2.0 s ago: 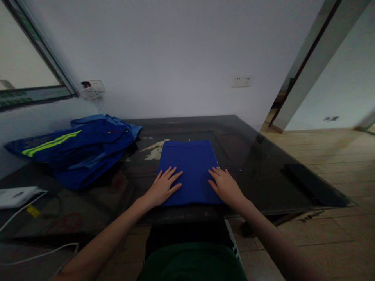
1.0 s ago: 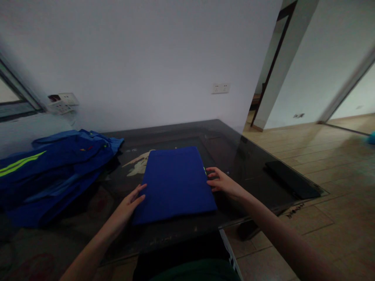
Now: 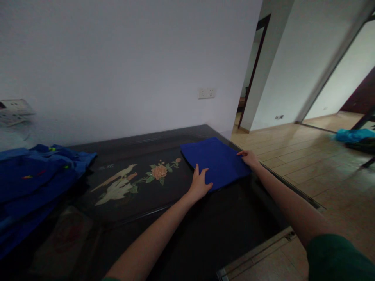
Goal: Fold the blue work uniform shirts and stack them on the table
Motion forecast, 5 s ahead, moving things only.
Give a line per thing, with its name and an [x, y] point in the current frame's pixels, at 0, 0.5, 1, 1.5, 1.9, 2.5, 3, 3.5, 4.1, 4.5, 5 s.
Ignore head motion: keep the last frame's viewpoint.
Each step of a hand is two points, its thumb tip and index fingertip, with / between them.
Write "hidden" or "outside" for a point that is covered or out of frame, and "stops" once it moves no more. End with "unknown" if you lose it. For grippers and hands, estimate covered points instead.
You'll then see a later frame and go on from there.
folded blue shirt: [214, 161] [226, 154] [225, 154] [230, 154] stops
dark blue work shirt with reflective stripe: [35, 173] [35, 173] [35, 173] [35, 173] [35, 173] outside outside [126, 238] [141, 245] [140, 245] [138, 220]
left hand: [212, 185]/[208, 170] [225, 173]/[221, 164] [225, 178]/[223, 168] [181, 179]/[187, 171] [0, 214]/outside outside outside [105, 261]/[131, 206] outside/[98, 252] [62, 268]/[88, 231] [59, 195]/[66, 195]
right hand: [243, 159]/[237, 155] [256, 156]/[250, 153] [248, 152]/[246, 150] [225, 162]/[226, 155] [208, 170]/[207, 166] [180, 208]/[174, 203] [167, 206]/[160, 199] [179, 182]/[178, 173] [212, 210]/[205, 201] [199, 247]/[171, 240] [187, 160]/[181, 159]

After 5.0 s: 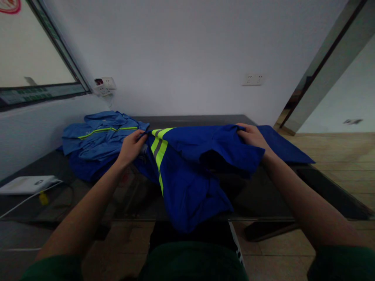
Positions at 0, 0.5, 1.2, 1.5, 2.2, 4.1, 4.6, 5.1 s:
dark blue work shirt with reflective stripe: [190, 164] [184, 168] [181, 175] [174, 175] [192, 155] [192, 38] hidden hidden
left hand: [148, 136]/[149, 138] [210, 202]/[207, 189] [164, 203]/[172, 194] [145, 186]/[152, 185] [116, 130]/[119, 123] unknown
right hand: [233, 132]/[226, 131] [219, 146]/[217, 142] [228, 167]/[220, 153] [212, 170]/[205, 162] [254, 135]/[257, 128] unknown

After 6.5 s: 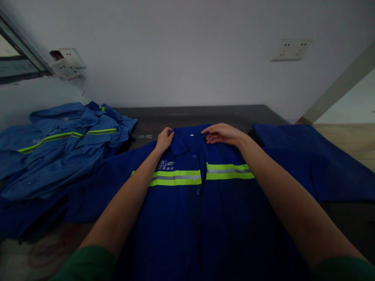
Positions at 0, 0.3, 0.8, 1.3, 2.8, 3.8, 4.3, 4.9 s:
dark blue work shirt with reflective stripe: [200, 207] [196, 204] [197, 204] [194, 197] [190, 206] [192, 206] [191, 210] [189, 200]
left hand: [174, 133]/[175, 133] [178, 136]/[182, 131] [185, 149]/[187, 150] [185, 143]/[187, 139] [118, 163]/[116, 156] [86, 148]/[88, 146] [85, 172]/[89, 156] [118, 182]/[121, 169]
right hand: [208, 137]/[201, 136] [200, 148]/[195, 144] [198, 150]/[200, 147] [196, 143]/[196, 137] [163, 151]/[166, 144] [173, 138]/[170, 134] [168, 145]/[166, 142] [168, 151]/[169, 144]

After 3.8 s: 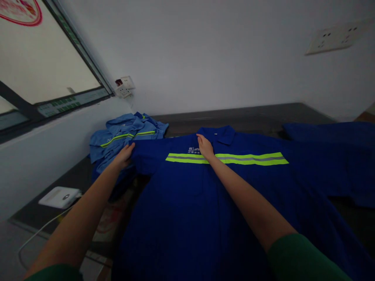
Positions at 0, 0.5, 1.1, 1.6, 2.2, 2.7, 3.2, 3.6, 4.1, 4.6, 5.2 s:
left hand: [138, 144]/[139, 143] [139, 160]/[140, 150] [157, 171]/[158, 162] [158, 169]/[157, 161] [210, 154]/[213, 148] [243, 145]/[244, 138] stops
right hand: [199, 137]/[196, 135] [194, 144]/[193, 142] [194, 149]/[195, 143] [196, 148]/[197, 140] [354, 162]/[363, 167] [359, 174]/[370, 152] [340, 148]/[350, 143] [350, 150]/[348, 140] [342, 147]/[346, 140] [331, 139]/[325, 133] [262, 142]/[261, 140]

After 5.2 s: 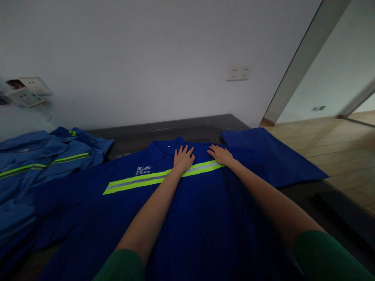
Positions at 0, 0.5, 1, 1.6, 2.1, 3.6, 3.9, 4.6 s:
dark blue work shirt with reflective stripe: [175, 209] [175, 209] [175, 209] [175, 209] [175, 209] hidden [175, 230] [171, 248]
right hand: [208, 150]/[208, 147] [207, 147]/[207, 143] [219, 154]/[217, 147] [263, 161]/[263, 156] [298, 253]/[289, 247] unknown

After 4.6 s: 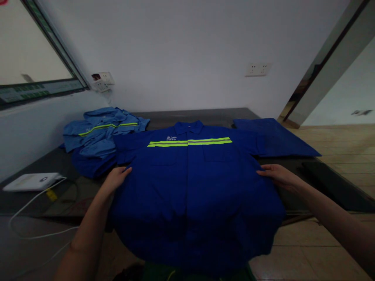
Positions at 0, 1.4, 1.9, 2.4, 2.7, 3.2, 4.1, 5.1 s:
right hand: [255, 172]/[252, 172] [251, 219]/[247, 224] [269, 233]/[259, 225] [276, 230]/[274, 231] [273, 240]/[273, 244] [269, 279]/outside [204, 259]/[202, 260] [137, 232]/[137, 235]

